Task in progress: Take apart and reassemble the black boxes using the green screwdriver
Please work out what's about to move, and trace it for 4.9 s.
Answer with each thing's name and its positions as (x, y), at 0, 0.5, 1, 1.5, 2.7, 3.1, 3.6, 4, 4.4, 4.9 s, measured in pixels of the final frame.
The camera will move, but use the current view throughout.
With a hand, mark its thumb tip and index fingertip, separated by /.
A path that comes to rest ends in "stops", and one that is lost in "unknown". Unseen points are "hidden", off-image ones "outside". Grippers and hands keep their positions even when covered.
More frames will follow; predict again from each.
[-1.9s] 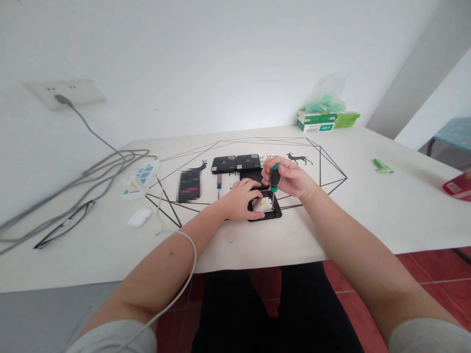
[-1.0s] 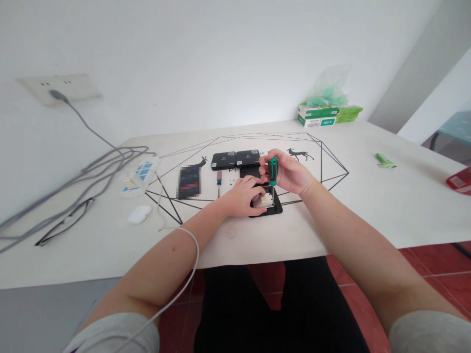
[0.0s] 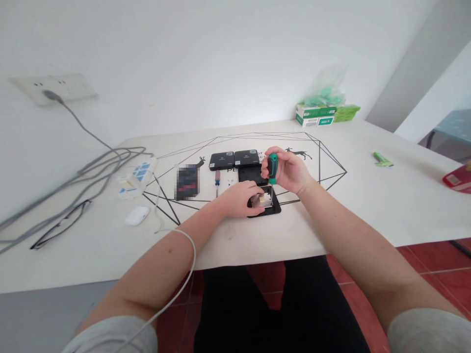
right hand: (275, 154)/(267, 155) (275, 156)/(264, 154) (273, 159)/(262, 152) (272, 157)/(262, 150) (266, 162)/(256, 151) (272, 155)/(263, 154) (268, 159)/(261, 158) (267, 157)/(263, 157) stops

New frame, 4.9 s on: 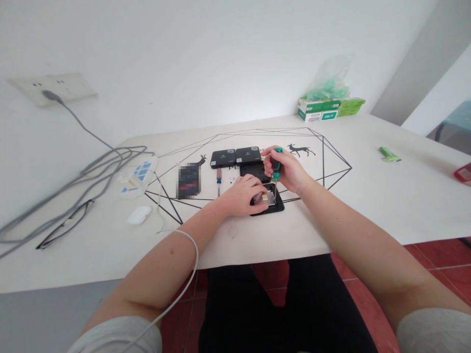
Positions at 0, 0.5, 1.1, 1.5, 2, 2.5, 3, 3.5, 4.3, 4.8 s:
green and black screwdriver: (277, 168) (277, 168) (277, 166) (275, 169) (270, 170) (269, 173) (273, 164) (291, 150) hidden hidden
left hand: (266, 208)/(268, 196) (266, 210)/(266, 196) (265, 208)/(266, 196) (265, 207)/(266, 196) (264, 207)/(266, 196) (265, 207)/(265, 196) (266, 208)/(268, 195) (256, 189)/(254, 192) (234, 181)/(236, 185) (234, 184)/(233, 187)
right hand: (269, 151)/(265, 156) (269, 150)/(266, 156) (271, 148)/(266, 155) (270, 152)/(260, 155) (273, 154)/(260, 161) (264, 166)/(265, 159) (272, 148)/(271, 150) (294, 129)/(297, 138) (301, 160)/(304, 158) (301, 161)/(303, 157)

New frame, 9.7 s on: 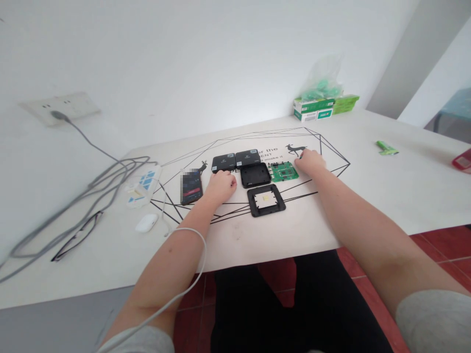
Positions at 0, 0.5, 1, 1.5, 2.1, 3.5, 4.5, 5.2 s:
silver metal plate with yellow pad: (266, 199) (266, 199) (266, 199) (265, 198) (270, 192) (293, 191) stops
green circuit board: (284, 172) (284, 172) (284, 172) (284, 172) (284, 172) (284, 172) hidden (253, 176)
left hand: (234, 183)/(233, 187) (231, 183)/(232, 186) (232, 182)/(243, 176) (255, 198)/(255, 185) (254, 196)/(255, 185) (249, 195)/(254, 185) (253, 189)/(252, 185) (252, 186)/(247, 184)
right hand: (298, 161)/(301, 157) (299, 161)/(301, 157) (299, 156)/(303, 151) (267, 207)/(259, 195) (274, 196)/(277, 193) (291, 186)/(286, 188) unknown

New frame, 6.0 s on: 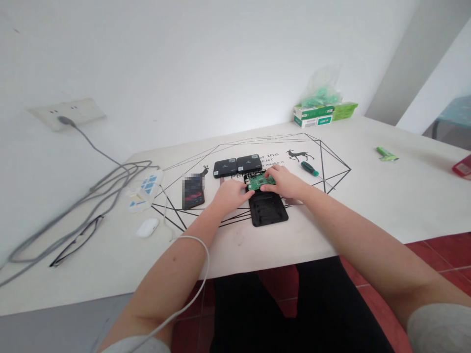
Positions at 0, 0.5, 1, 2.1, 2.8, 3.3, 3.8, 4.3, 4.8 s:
green and black screwdriver: (309, 169) (309, 169) (309, 169) (309, 169) (309, 169) (309, 169) (309, 169) (302, 167) (298, 166)
silver metal plate with yellow pad: (293, 201) (293, 201) (293, 201) (291, 199) (289, 189) (264, 206) stops
left hand: (252, 191)/(247, 193) (250, 190)/(246, 192) (250, 189)/(246, 193) (252, 195)/(250, 192) (251, 196)/(251, 185) (252, 197)/(252, 187) (242, 189)/(243, 180) (229, 189)/(233, 188) (236, 185)/(236, 189)
right hand: (262, 188)/(265, 180) (266, 188)/(273, 184) (265, 189)/(272, 183) (298, 209)/(293, 193) (291, 198)/(283, 185) (268, 216)/(265, 207) (266, 224)/(263, 209) (284, 163)/(288, 159) (291, 163)/(295, 166)

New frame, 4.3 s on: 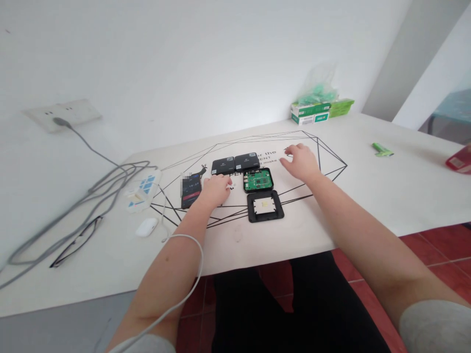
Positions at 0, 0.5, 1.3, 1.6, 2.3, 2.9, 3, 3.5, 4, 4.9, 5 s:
green and black screwdriver: (299, 163) (295, 163) (269, 160) (269, 160) (269, 161) (270, 159) (268, 158) (239, 165) (244, 165) (248, 175) (249, 175)
tiny black screw: hidden hidden (245, 178) (245, 178) (245, 179) (253, 191) (254, 192) hidden hidden hidden hidden
left hand: (228, 188)/(232, 186) (234, 184)/(235, 187) (246, 180)/(244, 178) (246, 181)/(245, 178) (245, 182)/(244, 178) (256, 192)/(256, 188) (257, 194)/(258, 190) (256, 200)/(260, 194) (254, 203)/(261, 198) (254, 206)/(256, 207) (253, 206)/(255, 207)
right hand: (282, 160)/(285, 157) (289, 161)/(293, 163) (272, 152)/(275, 149) (272, 153)/(276, 149) (269, 157)/(274, 151) (268, 158)/(275, 145) (266, 159)/(272, 146) (238, 172)/(233, 160) (238, 173)/(239, 160) (241, 182)/(243, 164) (240, 183)/(244, 165)

